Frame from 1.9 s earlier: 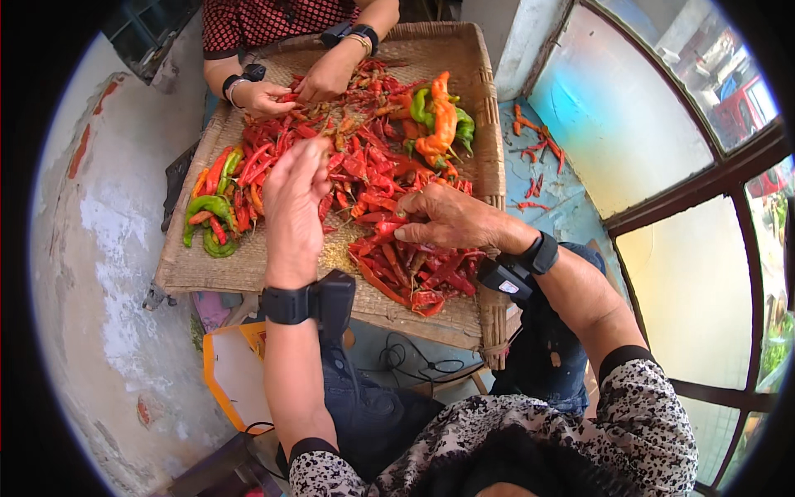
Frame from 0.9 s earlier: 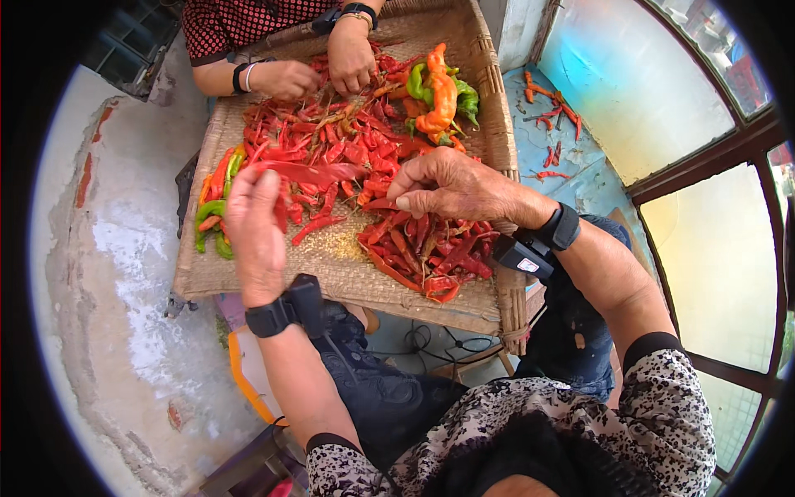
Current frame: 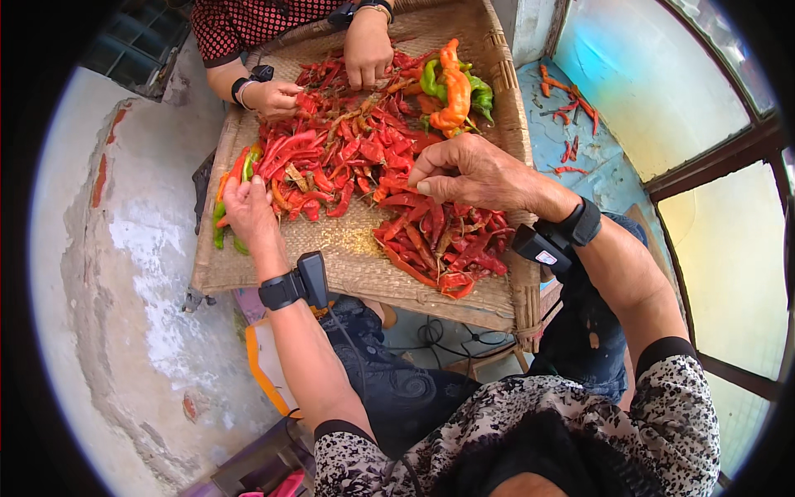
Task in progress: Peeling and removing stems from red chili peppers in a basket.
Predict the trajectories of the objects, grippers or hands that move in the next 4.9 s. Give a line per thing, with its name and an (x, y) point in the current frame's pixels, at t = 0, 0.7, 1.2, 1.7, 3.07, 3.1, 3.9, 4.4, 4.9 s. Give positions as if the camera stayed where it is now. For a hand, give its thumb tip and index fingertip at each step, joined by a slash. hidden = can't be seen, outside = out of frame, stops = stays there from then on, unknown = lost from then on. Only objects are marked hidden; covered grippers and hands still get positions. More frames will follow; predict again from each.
red chili pepper with green stem: hidden hidden hidden hidden hidden hidden (404, 173) (389, 195) hidden
left hand: (272, 169)/(267, 169) (299, 169)/(277, 154) (391, 165)/(375, 155) (392, 220)/(392, 204) (287, 162)/(271, 153) (295, 163)/(281, 152) (387, 165)/(382, 152) (357, 182)/(340, 164) (361, 194)/(352, 181)
right hand: (422, 188)/(420, 186) (445, 150)/(440, 147) (445, 140)/(443, 139) (433, 160)/(430, 146) (435, 167)/(430, 165) (436, 167)/(431, 164) (412, 198)/(414, 181) (417, 184)/(412, 176) (393, 190)/(402, 222)

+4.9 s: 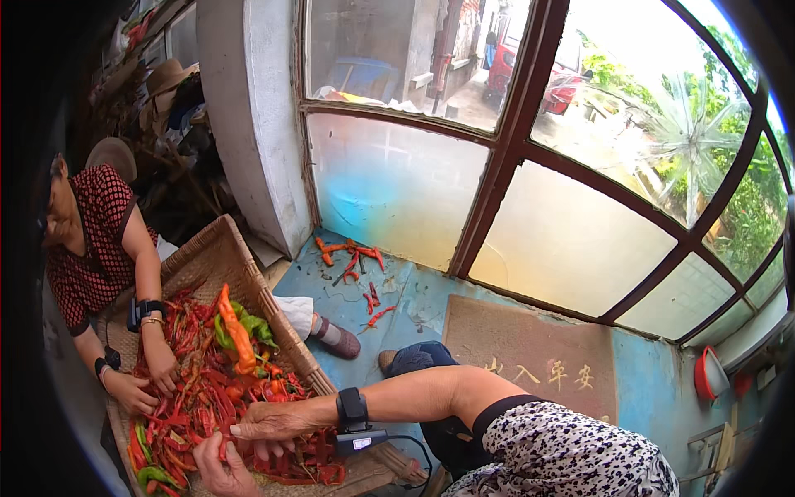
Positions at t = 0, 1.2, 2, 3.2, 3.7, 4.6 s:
long pointed red chili pepper: hidden hidden hidden hidden (236, 403) (238, 381)
left hand: (222, 444)/(211, 436) (228, 437)/(216, 421) (226, 431)/(230, 424) (144, 441)/(144, 429) (246, 434)/(235, 425) (228, 431)/(219, 411)
right hand: (236, 436)/(260, 452) (256, 447)/(273, 441) (260, 448)/(271, 445) (250, 423)/(252, 422) (247, 412)/(244, 406) (230, 410)/(231, 405)

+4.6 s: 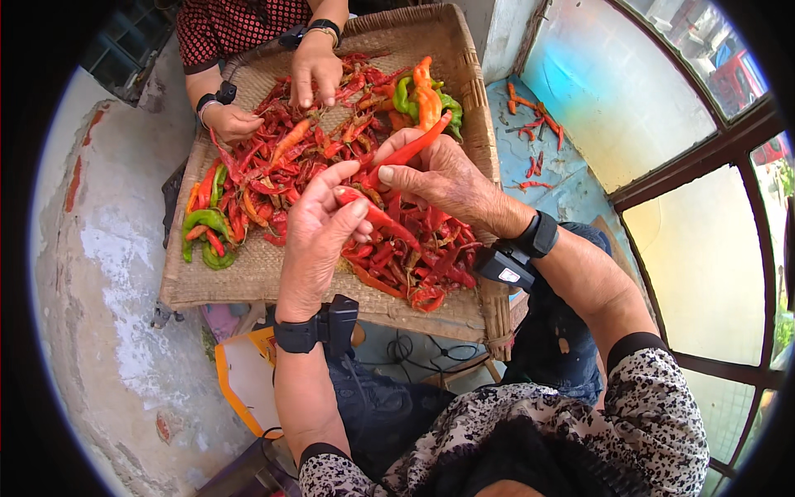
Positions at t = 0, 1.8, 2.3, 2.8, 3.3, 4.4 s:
curved red chili pepper: (379, 217) (289, 163) hidden hidden hidden hidden
left hand: (359, 194)/(356, 170) (308, 184)/(306, 178) (354, 186)/(347, 172) (389, 198)/(384, 180) (357, 170)/(345, 148) (354, 177)/(365, 176)
right hand: (380, 171)/(380, 168) (385, 179)/(380, 170) (406, 163)/(403, 161) (390, 187)/(390, 190) (406, 161)/(407, 169) (384, 205)/(378, 162)

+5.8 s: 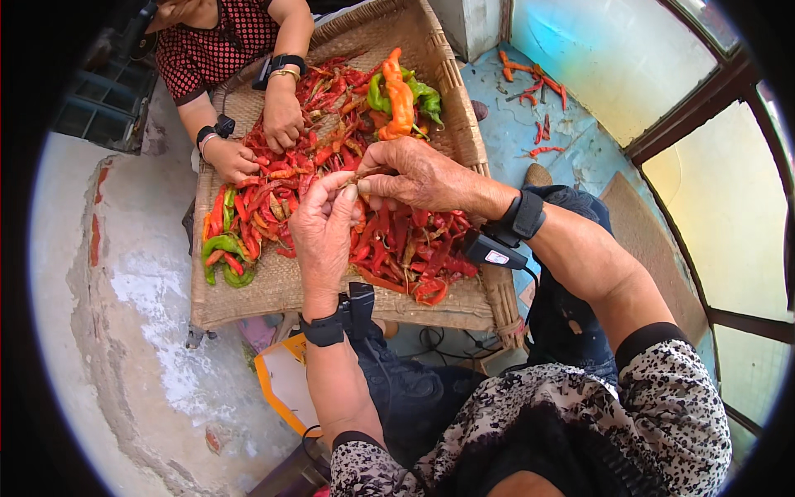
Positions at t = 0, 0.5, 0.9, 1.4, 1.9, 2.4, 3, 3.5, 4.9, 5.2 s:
short orange chili pepper: hidden (358, 215) (355, 188) (251, 190) (286, 182) (286, 182) (286, 182) (286, 182) hidden hidden
wide tapered red chili pepper: hidden hidden hidden hidden hidden (371, 209) (368, 165) (368, 203) hidden hidden
long orange-red chili pepper: hidden hidden hidden hidden hidden (314, 200) (314, 200) (314, 200) (339, 185) (328, 182)
left hand: (349, 186)/(346, 169) (346, 207)/(335, 209) (357, 206)/(356, 204) (268, 186)/(249, 176) (355, 195)/(351, 176) (377, 219)/(362, 197) (352, 199)/(350, 191) (357, 225)/(347, 214) (304, 186)/(315, 179) (333, 190)/(339, 190)
right hand: (359, 181)/(363, 185) (375, 145)/(375, 149) (380, 190)/(358, 169) (386, 129)/(392, 126) (385, 125)/(391, 127) (373, 193)/(381, 182) (364, 150)/(378, 165) (371, 169)/(375, 166) (365, 207)/(377, 197) (360, 208)/(368, 198)

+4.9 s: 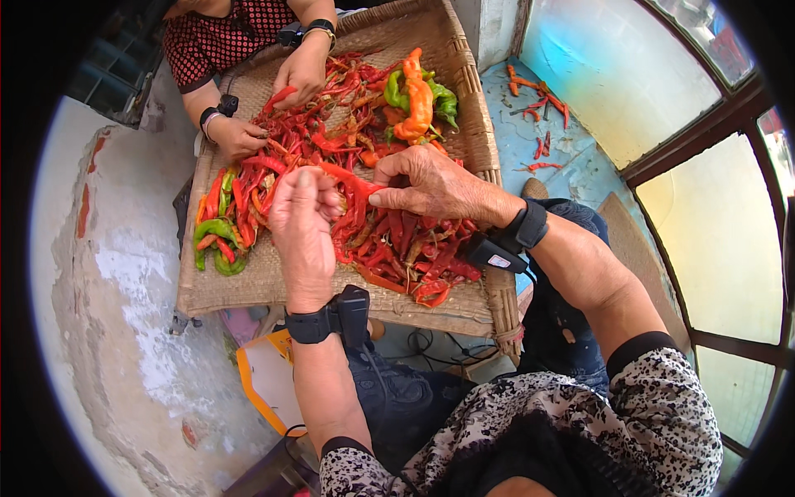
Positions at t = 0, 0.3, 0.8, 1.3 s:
long orange-red chili pepper: (348, 178) (337, 174) (386, 194) hidden
left hand: (313, 175)/(324, 169) (342, 183)/(347, 183) (344, 209)/(324, 190) (380, 210)/(362, 171)
right hand: (372, 202)/(384, 194) (368, 203)/(375, 194) (382, 165)/(386, 162) (384, 169)/(385, 161)

